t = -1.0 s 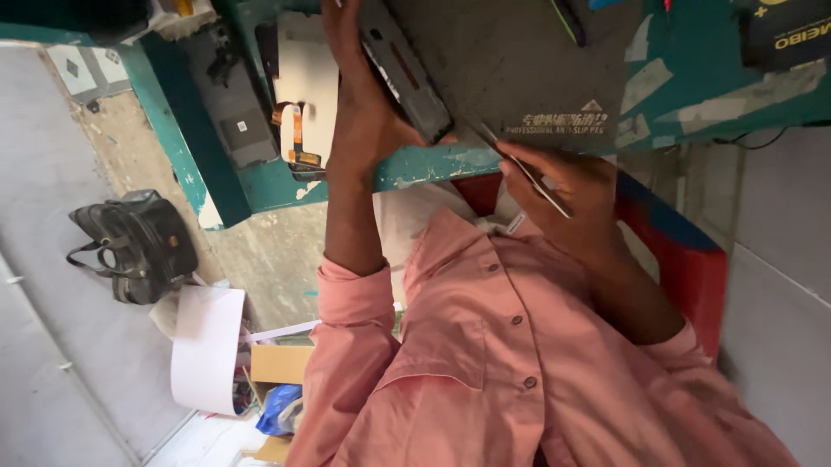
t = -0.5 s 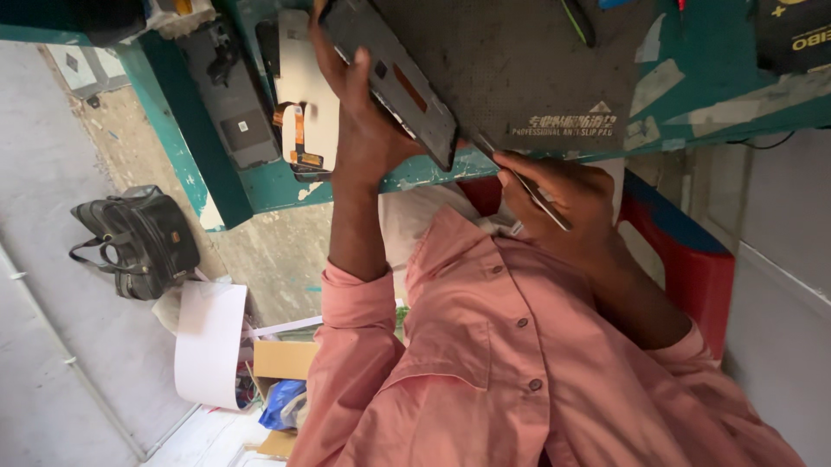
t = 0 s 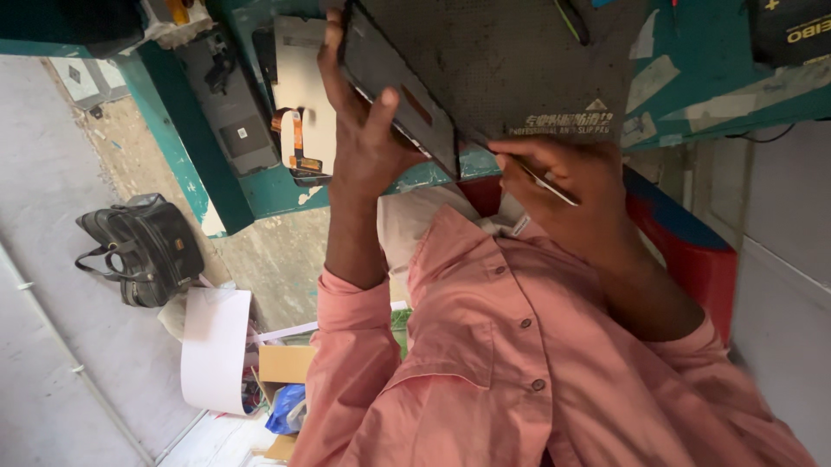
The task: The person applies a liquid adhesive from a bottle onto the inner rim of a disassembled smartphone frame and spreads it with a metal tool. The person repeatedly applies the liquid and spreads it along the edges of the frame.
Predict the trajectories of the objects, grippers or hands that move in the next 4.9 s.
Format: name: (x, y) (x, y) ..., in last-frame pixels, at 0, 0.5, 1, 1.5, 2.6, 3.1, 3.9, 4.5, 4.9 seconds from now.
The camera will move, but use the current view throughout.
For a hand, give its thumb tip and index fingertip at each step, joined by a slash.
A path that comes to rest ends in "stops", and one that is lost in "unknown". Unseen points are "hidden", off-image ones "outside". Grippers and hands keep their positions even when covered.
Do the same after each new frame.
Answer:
smartphone frame: (400, 88) (404, 68) (405, 71) (406, 65) (398, 49) (396, 44) (394, 51) stops
metal tweezers: (527, 171) (497, 175) (489, 181) (465, 169) (465, 184) (468, 164) (427, 79) (429, 86) (413, 65)
left hand: (458, 137)/(389, 93) (462, 136)/outside (472, 139)/outside (473, 133)/outside (484, 131)/outside (479, 131)/outside (474, 137)/outside (474, 138)/outside (471, 139)/outside
right hand: (500, 164)/(495, 144) (487, 160)/(487, 144) (483, 150)/(470, 140) (467, 126)/(453, 115) (468, 125)/(458, 110) (466, 120)/(453, 95) (425, 61)/(402, 29) (428, 69)/(409, 43) (399, 46)/(378, 9)

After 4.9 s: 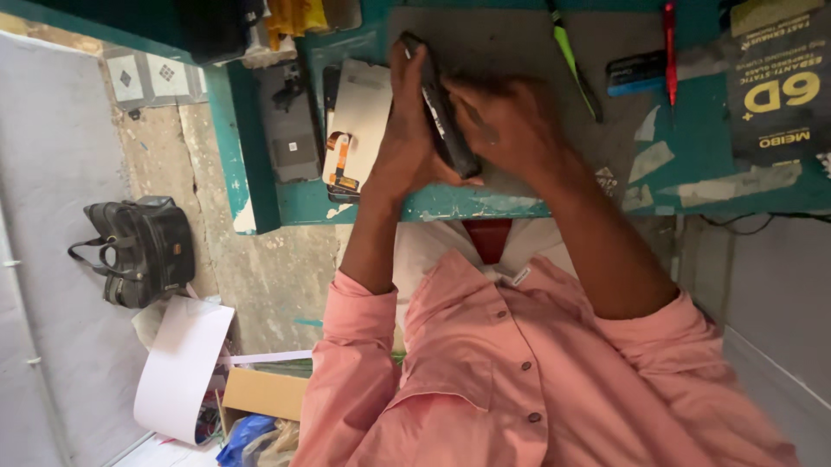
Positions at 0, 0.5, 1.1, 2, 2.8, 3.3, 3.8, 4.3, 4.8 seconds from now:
smartphone frame: (440, 106) (440, 104) (430, 109) (424, 215) (404, 223) (412, 230) (428, 240) (431, 247) (417, 260)
metal tweezers: (470, 113) (484, 93) (522, 130) (439, 160) stops
green and black brush: (571, 60) (571, 60) (571, 60) (567, 61) (579, 161) (540, 210) (545, 152) (513, 141) (535, 196)
left hand: (491, 188)/(420, 34) (496, 187)/(420, 26) (485, 194)/(382, 53) (367, 162)/(404, 111) (437, 216)/(345, 177) (477, 269)/(347, 195) (481, 289)/(376, 206) (478, 295)/(380, 214) (462, 270)/(368, 213)
right hand: (445, 102)/(435, 71) (445, 61)/(437, 31) (517, 120)/(516, 94) (577, 79)/(561, 49) (590, 120)/(574, 103) (485, 268)/(519, 218) (500, 193)/(546, 173) (477, 159)/(524, 135) (477, 262)/(518, 228)

